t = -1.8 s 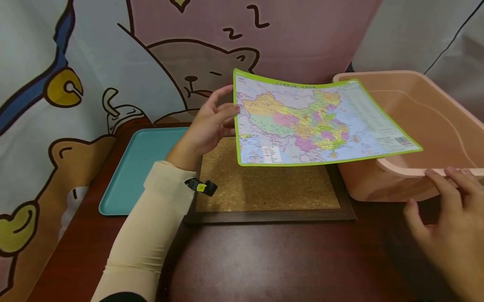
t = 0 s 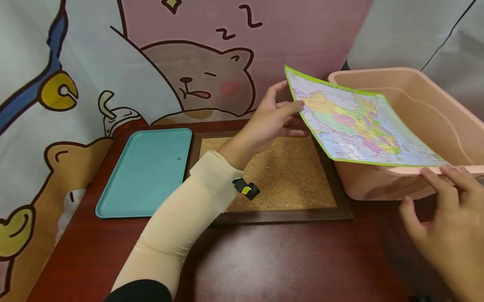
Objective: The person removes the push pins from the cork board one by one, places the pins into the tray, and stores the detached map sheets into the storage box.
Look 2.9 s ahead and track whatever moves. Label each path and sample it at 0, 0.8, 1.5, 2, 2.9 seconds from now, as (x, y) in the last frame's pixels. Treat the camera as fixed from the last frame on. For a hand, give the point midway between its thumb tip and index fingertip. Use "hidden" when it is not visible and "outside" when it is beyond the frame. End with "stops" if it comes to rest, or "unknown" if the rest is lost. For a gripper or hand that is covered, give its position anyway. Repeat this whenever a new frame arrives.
green-bordered map of China: (354, 123) (364, 122) (366, 123) (368, 123) (364, 122)
left hand: (303, 91) (330, 86) (344, 85) (347, 84) (311, 106)

